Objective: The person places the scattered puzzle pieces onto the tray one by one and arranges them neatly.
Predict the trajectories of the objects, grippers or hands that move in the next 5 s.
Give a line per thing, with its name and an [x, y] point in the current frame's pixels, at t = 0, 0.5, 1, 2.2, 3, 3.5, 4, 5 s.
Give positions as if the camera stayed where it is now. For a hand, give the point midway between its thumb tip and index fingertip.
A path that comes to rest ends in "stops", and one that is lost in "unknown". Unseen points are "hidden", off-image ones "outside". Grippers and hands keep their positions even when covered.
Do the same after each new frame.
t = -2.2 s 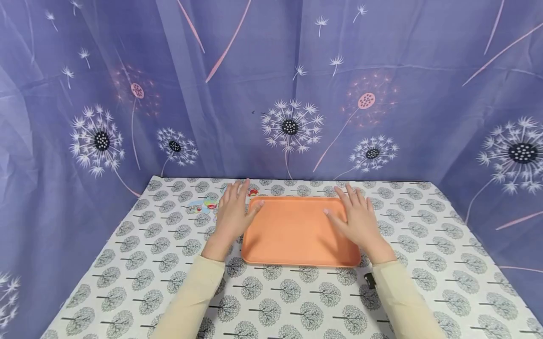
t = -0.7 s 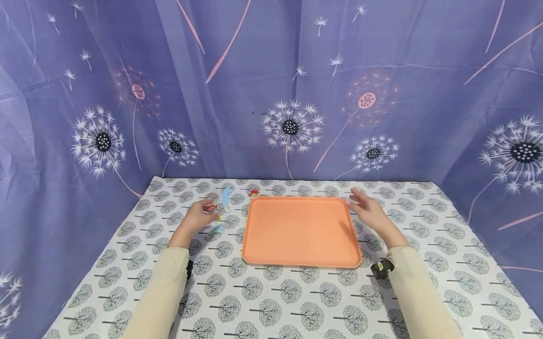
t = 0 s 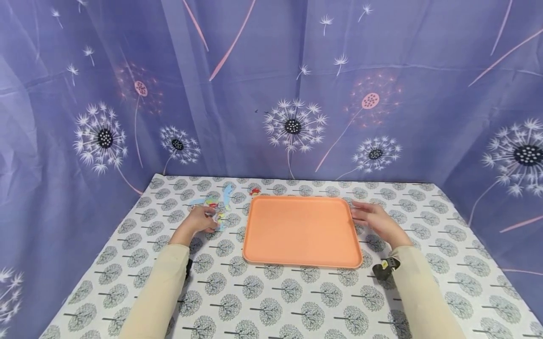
light blue and yellow puzzle piece: [221, 221] [221, 221] [222, 219] [245, 204] [288, 191] [313, 192] [331, 203] [336, 210]
left hand: [220, 219] [222, 219] [222, 218] [242, 202] [289, 190] [314, 192] [333, 202] [337, 208]

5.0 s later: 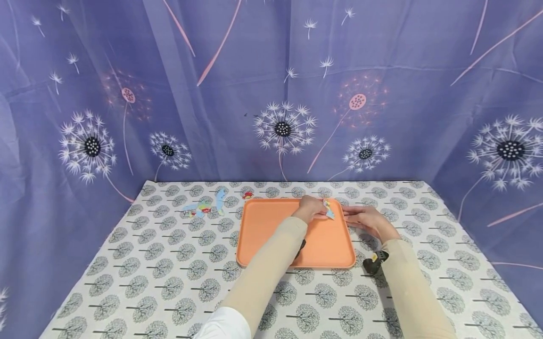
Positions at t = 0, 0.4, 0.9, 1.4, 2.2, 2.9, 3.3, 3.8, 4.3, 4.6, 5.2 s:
left hand: [329, 208] [330, 209] [330, 210] [327, 209] [297, 188] [255, 184] [249, 191] [248, 196] stops

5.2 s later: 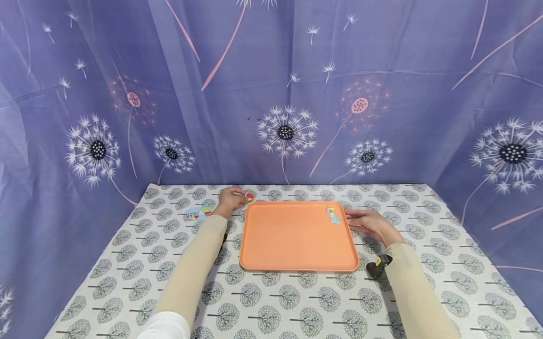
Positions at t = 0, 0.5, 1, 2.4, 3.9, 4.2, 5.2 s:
small red puzzle piece: [249, 196] [252, 190] [269, 184] [320, 205] [320, 213] stops
left hand: [249, 196] [251, 189] [268, 184] [319, 205] [320, 212] [318, 212] [279, 189]

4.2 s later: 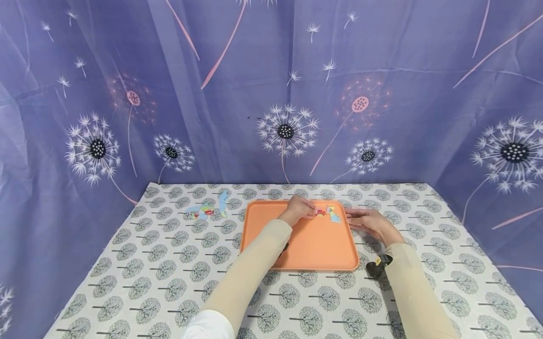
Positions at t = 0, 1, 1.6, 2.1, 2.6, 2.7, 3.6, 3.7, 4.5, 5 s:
long light blue puzzle piece: [222, 206] [222, 206] [222, 206] [222, 206] [222, 206] [222, 206] [222, 205] [222, 205] [224, 201] [245, 196]
left hand: [318, 211] [279, 188] [243, 192] [225, 202] [223, 208] [223, 209] [224, 208] [224, 208] [226, 199] [245, 192]

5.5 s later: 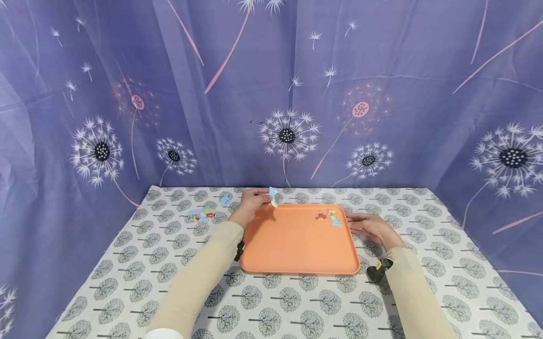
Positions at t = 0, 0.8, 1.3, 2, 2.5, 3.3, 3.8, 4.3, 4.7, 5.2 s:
long light blue puzzle piece: [273, 196] [305, 203] [307, 211] [308, 216] stops
left hand: [274, 195] [306, 203] [308, 211] [310, 215] [310, 215] [305, 210] [288, 198] [258, 192] [233, 193] [211, 200]

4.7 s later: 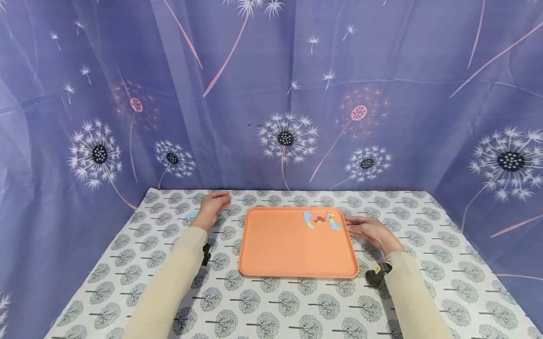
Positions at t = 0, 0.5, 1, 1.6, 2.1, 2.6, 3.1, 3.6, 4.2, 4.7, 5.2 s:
green and red puzzle piece: [207, 215] [207, 215] [207, 215] [209, 214] [209, 213] [212, 209] [219, 207] [234, 201] [261, 198] [282, 200] [292, 210]
left hand: [232, 195] [209, 202] [208, 211] [210, 214] [213, 213] [214, 208] [218, 205] [233, 199] [261, 195] [282, 199] [292, 210]

